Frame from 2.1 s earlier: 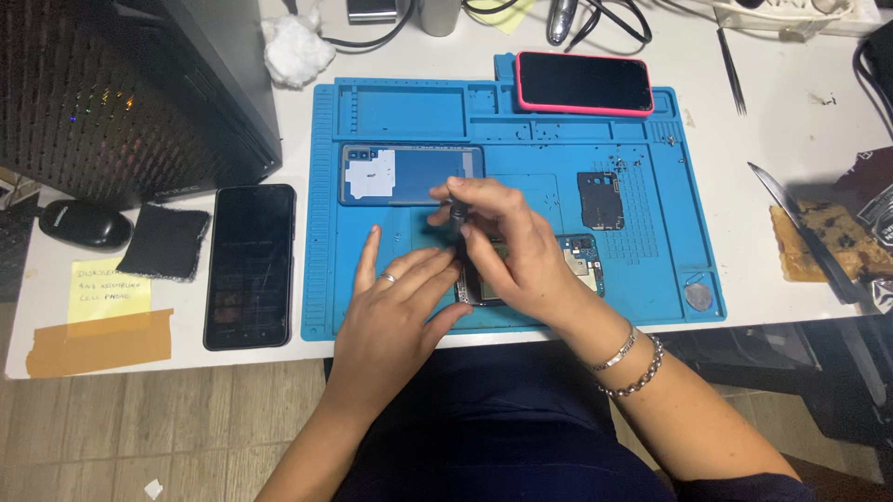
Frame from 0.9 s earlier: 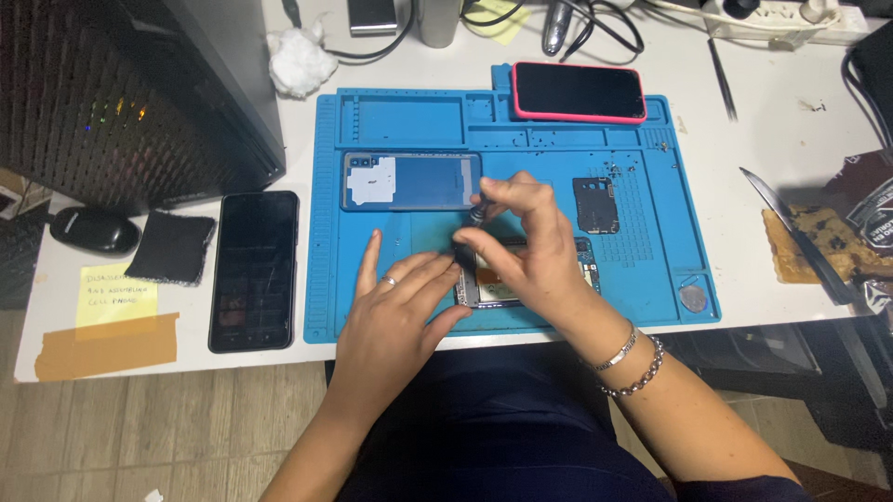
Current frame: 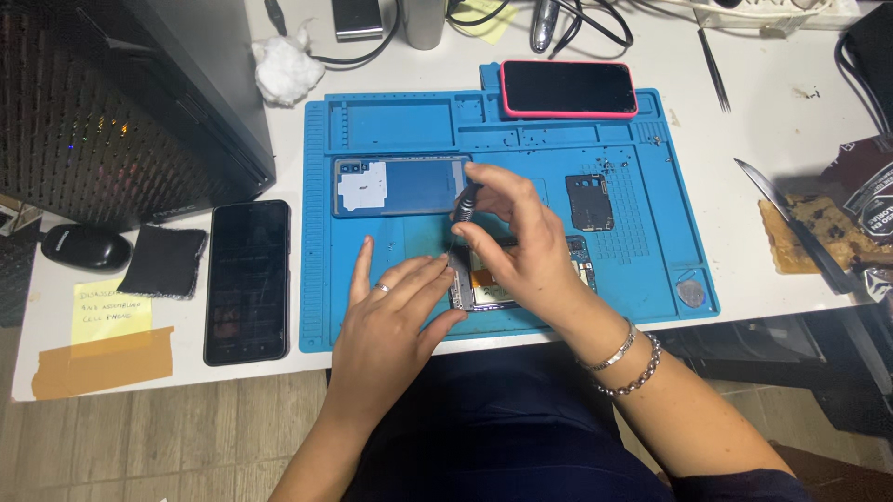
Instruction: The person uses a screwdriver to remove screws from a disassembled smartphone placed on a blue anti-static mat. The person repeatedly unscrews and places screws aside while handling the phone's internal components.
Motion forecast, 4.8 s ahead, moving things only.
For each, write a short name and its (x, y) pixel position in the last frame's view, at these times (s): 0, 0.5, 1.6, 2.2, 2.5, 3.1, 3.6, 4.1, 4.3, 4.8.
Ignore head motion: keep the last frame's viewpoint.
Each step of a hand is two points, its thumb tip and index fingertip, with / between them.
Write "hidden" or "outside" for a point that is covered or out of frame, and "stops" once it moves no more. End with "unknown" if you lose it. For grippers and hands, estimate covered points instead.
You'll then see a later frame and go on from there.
black precision screwdriver: (463, 208) (463, 209) (575, 206) (584, 206) (586, 205) (579, 207) stops
left hand: (468, 311)/(453, 274) (468, 311)/(453, 274) (412, 224)/(409, 220) (464, 241)/(472, 238) (469, 275)/(477, 270) (469, 301)/(472, 303) (468, 303)/(471, 302) stops
right hand: (459, 227)/(474, 172) (459, 227)/(474, 175) (549, 225)/(623, 171) (555, 225)/(632, 171) (557, 225)/(636, 172) (551, 227)/(624, 181) stops

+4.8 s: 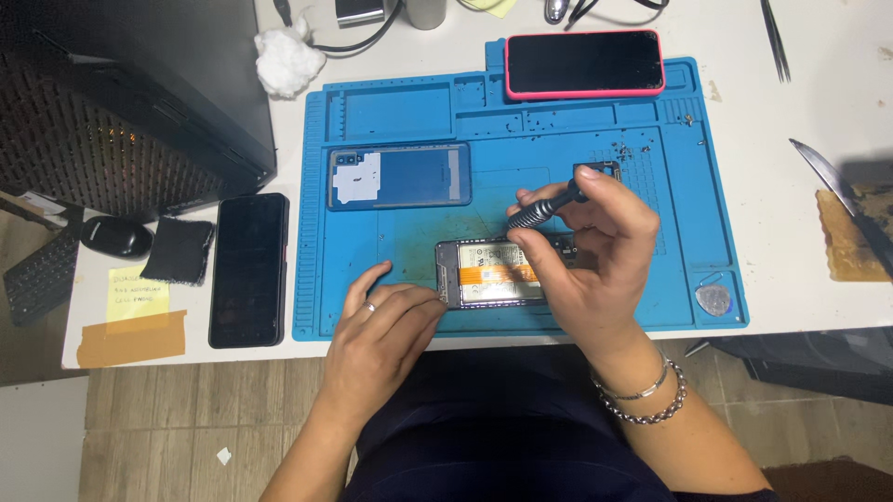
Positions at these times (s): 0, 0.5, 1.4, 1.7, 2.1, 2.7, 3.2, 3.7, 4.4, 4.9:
black precision screwdriver: (539, 212) (534, 211) (474, 269) (467, 271) (460, 274) (435, 285) (419, 284) (431, 282) (433, 286) (430, 294)
right hand: (514, 230)/(582, 183) (514, 230)/(579, 183) (468, 293)/(504, 233) (459, 295)/(490, 234) (458, 298)/(482, 239) (436, 304)/(433, 261) (433, 293)/(415, 258) (433, 298)/(434, 262) (437, 304)/(437, 266) (436, 307)/(426, 274)

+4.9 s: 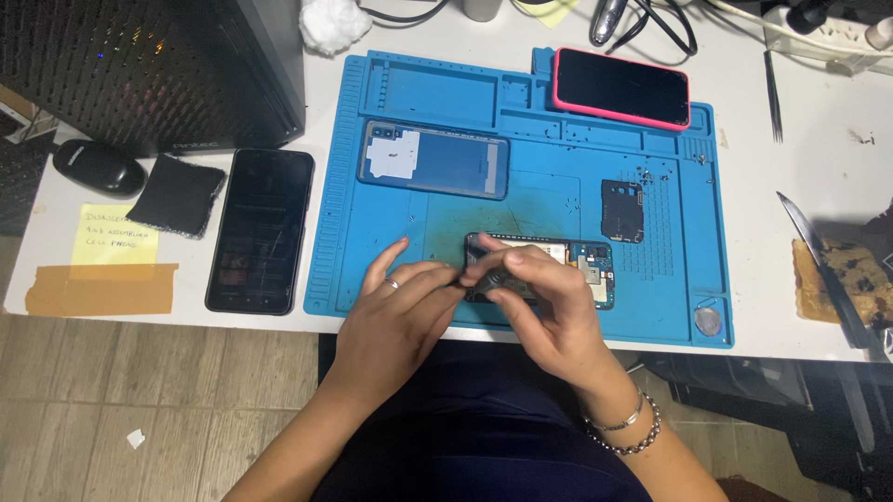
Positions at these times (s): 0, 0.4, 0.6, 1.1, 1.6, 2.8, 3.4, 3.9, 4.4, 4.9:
black precision screwdriver: (494, 278) (498, 274) (534, 259) (576, 256) (583, 254) (587, 256) (589, 256) (585, 256) (585, 257) (547, 262)
left hand: (452, 303)/(467, 291) (440, 294)/(459, 270) (403, 263)/(407, 224) (403, 238)/(408, 230) (413, 249)/(419, 245) (497, 289)/(498, 286) (495, 297)/(499, 280) (492, 303)/(499, 288) (484, 303)/(496, 294) (489, 303)/(492, 294)
right hand: (490, 292)/(503, 256) (491, 294)/(513, 253) (516, 274)/(578, 224) (559, 271)/(631, 223) (565, 269)/(638, 216) (568, 276)/(637, 227) (571, 277)/(637, 228) (567, 274)/(635, 227) (568, 277)/(635, 228) (531, 287)/(581, 234)

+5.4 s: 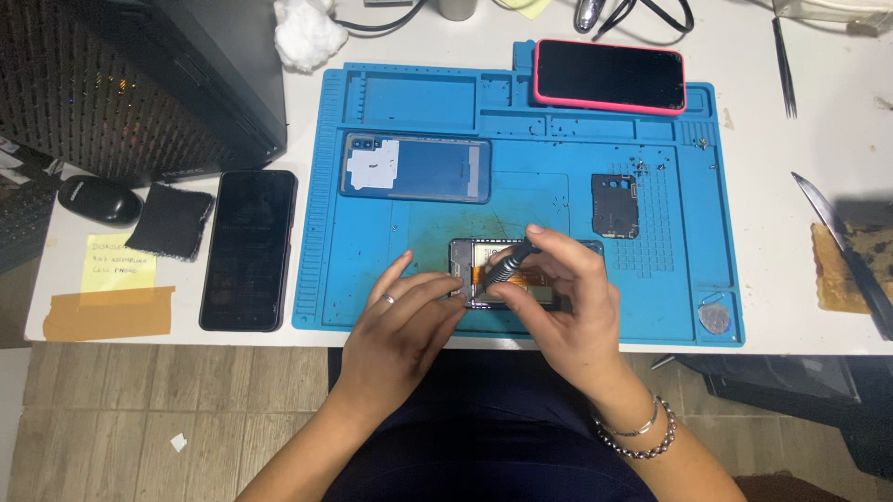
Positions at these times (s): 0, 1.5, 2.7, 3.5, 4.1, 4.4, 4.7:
black precision screwdriver: (505, 266) (477, 281) (489, 284) (489, 282) (491, 284) (494, 278) (526, 270)
right hand: (496, 293)/(536, 234) (473, 298)/(483, 256) (489, 297)/(502, 262) (485, 300)/(502, 260) (482, 299)/(501, 262) (480, 299)/(502, 253) (505, 289)/(571, 243)

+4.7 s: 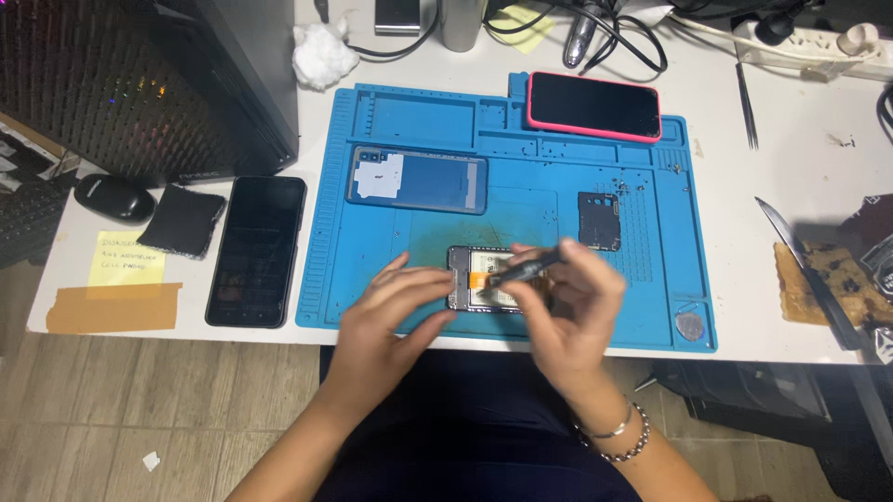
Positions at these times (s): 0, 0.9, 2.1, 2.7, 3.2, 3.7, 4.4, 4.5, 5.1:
black precision screwdriver: (522, 271) (558, 276) (561, 277) (562, 278) (561, 278) (560, 278) (559, 276) (559, 276) (488, 248)
left hand: (456, 316)/(457, 290) (390, 253)/(393, 250) (446, 284)/(457, 280) (450, 285)/(459, 281) (446, 291)/(453, 285) (448, 294)/(458, 288) (445, 296)/(457, 289) (446, 295)/(458, 288) (444, 303)/(446, 302)
right hand: (502, 289)/(563, 246) (541, 288)/(612, 248) (544, 294)/(612, 251) (544, 292)/(612, 249) (545, 293)/(613, 250) (543, 292)/(610, 249) (542, 293)/(607, 251) (540, 294)/(607, 252) (472, 267)/(511, 213)

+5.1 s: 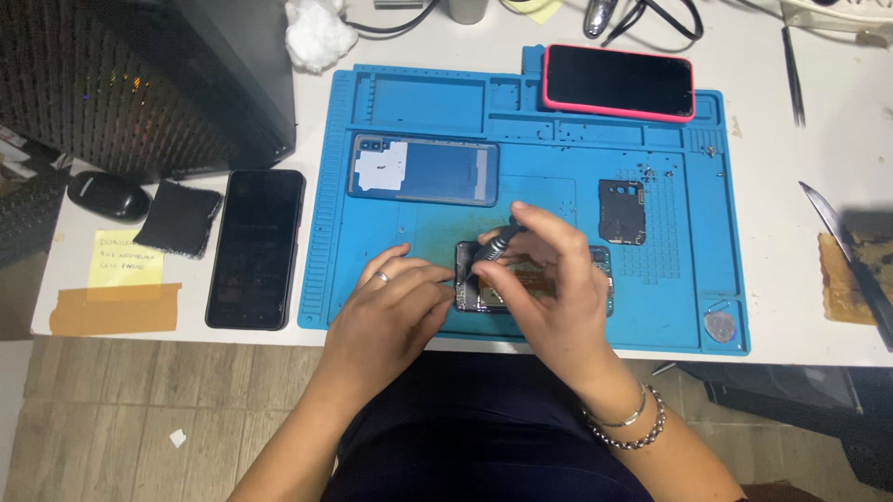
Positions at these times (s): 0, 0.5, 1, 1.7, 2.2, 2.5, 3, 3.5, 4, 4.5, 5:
black precision screwdriver: (495, 247) (485, 245) (460, 259) (466, 251) (473, 259) (477, 259) (467, 267) (522, 248) (638, 242) (634, 252) (634, 253)
left hand: (449, 302)/(452, 302) (446, 302)/(444, 306) (447, 303)/(443, 305) (445, 304)/(445, 304) (444, 302)/(442, 304) (444, 304)/(442, 304) (443, 305)/(443, 303) (437, 296)/(449, 283) (367, 254)/(368, 236) (398, 247)/(399, 237) (402, 241)/(398, 234)
right hand: (479, 267)/(521, 209) (476, 263)/(517, 206) (457, 273)/(454, 228) (460, 265)/(471, 215) (462, 273)/(485, 232) (467, 275)/(494, 236) (466, 277)/(481, 242) (509, 254)/(574, 213) (623, 240)/(707, 224) (614, 257)/(699, 233) (616, 260)/(699, 237)

